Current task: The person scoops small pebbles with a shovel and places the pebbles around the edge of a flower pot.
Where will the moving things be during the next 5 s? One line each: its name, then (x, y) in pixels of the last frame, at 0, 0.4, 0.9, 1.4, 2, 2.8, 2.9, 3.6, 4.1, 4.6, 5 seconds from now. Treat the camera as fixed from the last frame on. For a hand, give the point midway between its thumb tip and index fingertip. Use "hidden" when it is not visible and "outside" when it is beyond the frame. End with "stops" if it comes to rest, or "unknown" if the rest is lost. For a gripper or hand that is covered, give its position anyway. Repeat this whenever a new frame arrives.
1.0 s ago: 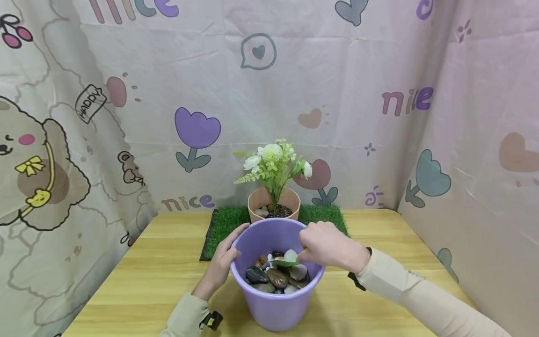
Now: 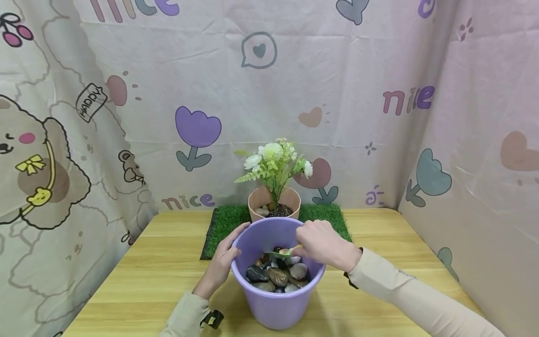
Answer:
green shovel with yellow handle: (286, 256) (287, 255) (287, 252) (290, 249) (290, 248) (291, 240) (291, 240) (287, 236) (288, 235) (292, 235) (299, 232)
glossy dark red pebble: (278, 249) (279, 248) (280, 248) (277, 248) (274, 247) (265, 238) (266, 238) (259, 234) (256, 236) (261, 234) (272, 227)
small tan pebble: (285, 252) (285, 250) (287, 249) (289, 246) (284, 244) (276, 234) (277, 234) (268, 227) (269, 237) (273, 236) (283, 231)
right hand: (294, 255) (299, 255) (296, 251) (299, 247) (296, 243) (298, 243) (298, 243) (296, 238) (295, 237) (300, 238) (309, 235)

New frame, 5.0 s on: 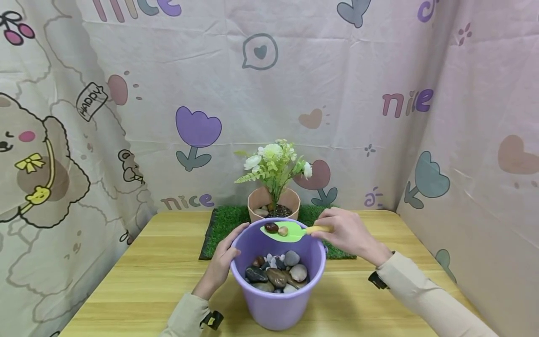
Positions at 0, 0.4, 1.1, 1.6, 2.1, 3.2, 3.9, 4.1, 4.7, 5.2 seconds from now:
green shovel with yellow handle: (298, 232) (303, 223) (310, 209) (307, 203) (308, 202) (303, 210) (298, 223) (296, 231) (289, 261) (290, 270)
glossy dark red pebble: (271, 227) (278, 218) (290, 203) hidden hidden hidden hidden hidden hidden hidden
small tan pebble: (283, 231) (289, 222) (297, 208) (295, 199) hidden hidden hidden hidden hidden hidden
right hand: (308, 235) (314, 228) (317, 214) (317, 210) (318, 209) (310, 214) (309, 229) (308, 236) (301, 260) (302, 267)

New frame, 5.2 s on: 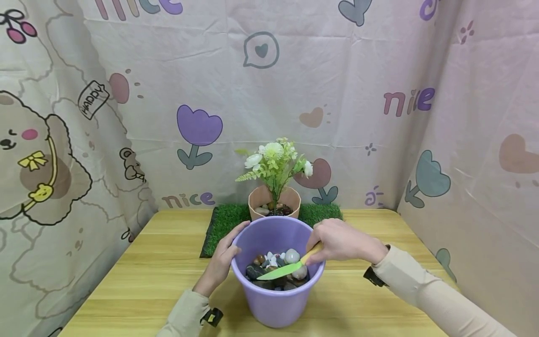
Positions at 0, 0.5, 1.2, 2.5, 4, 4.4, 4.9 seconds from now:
green shovel with yellow handle: (290, 269) (289, 271) (287, 268) (283, 264) (276, 253) (278, 247) (280, 242)
large dark gray pebble: (255, 271) (255, 271) (255, 271) (258, 268) (254, 257) (253, 248) (253, 241)
right hand: (302, 266) (301, 270) (299, 268) (295, 262) (283, 253) (285, 246) (288, 242)

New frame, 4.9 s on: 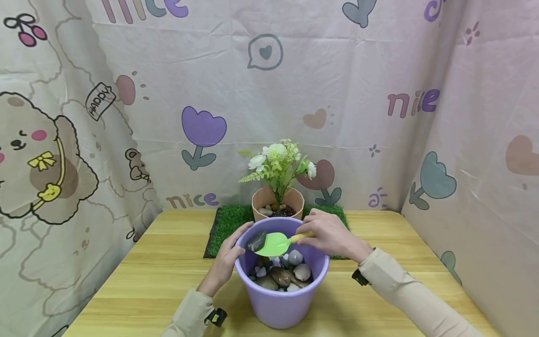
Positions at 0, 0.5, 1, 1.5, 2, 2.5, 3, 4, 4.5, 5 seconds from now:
green shovel with yellow handle: (283, 242) (287, 240) (294, 234) (301, 223) (309, 214) (312, 214) (311, 214) (307, 213) (303, 220) (301, 231)
large dark gray pebble: (257, 242) (261, 237) (267, 231) (274, 217) (285, 208) (291, 207) (291, 207) hidden hidden hidden
right hand: (291, 243) (297, 241) (305, 236) (311, 225) (316, 217) (319, 217) (320, 217) (318, 217) (315, 226) (314, 235)

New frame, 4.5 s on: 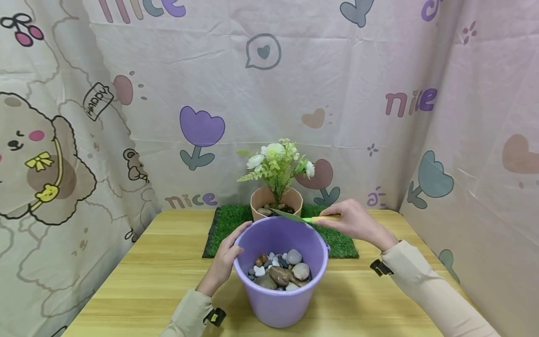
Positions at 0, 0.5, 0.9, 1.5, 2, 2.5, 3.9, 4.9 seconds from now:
green shovel with yellow handle: (302, 219) (300, 230) (299, 239) (302, 255) (302, 259) (300, 261) (293, 247) (292, 233)
round whitish pebble: (294, 256) (294, 256) (294, 256) (294, 256) (294, 256) (294, 256) (274, 244) (266, 229)
right hand: (313, 225) (313, 234) (312, 241) (314, 252) (314, 254) (310, 258) (303, 251) (299, 239)

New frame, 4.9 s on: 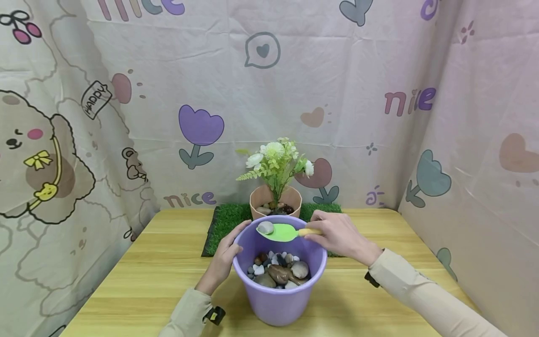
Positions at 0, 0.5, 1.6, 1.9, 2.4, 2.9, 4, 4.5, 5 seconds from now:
green shovel with yellow handle: (291, 232) (294, 229) (299, 207) (299, 204) (297, 203) (295, 200) (291, 215) (293, 234) (293, 249)
round whitish pebble: (265, 227) (267, 225) (277, 202) (279, 201) (277, 202) hidden hidden hidden hidden
right hand: (298, 237) (301, 235) (308, 211) (307, 208) (303, 207) (302, 203) (301, 220) (305, 236) (305, 248)

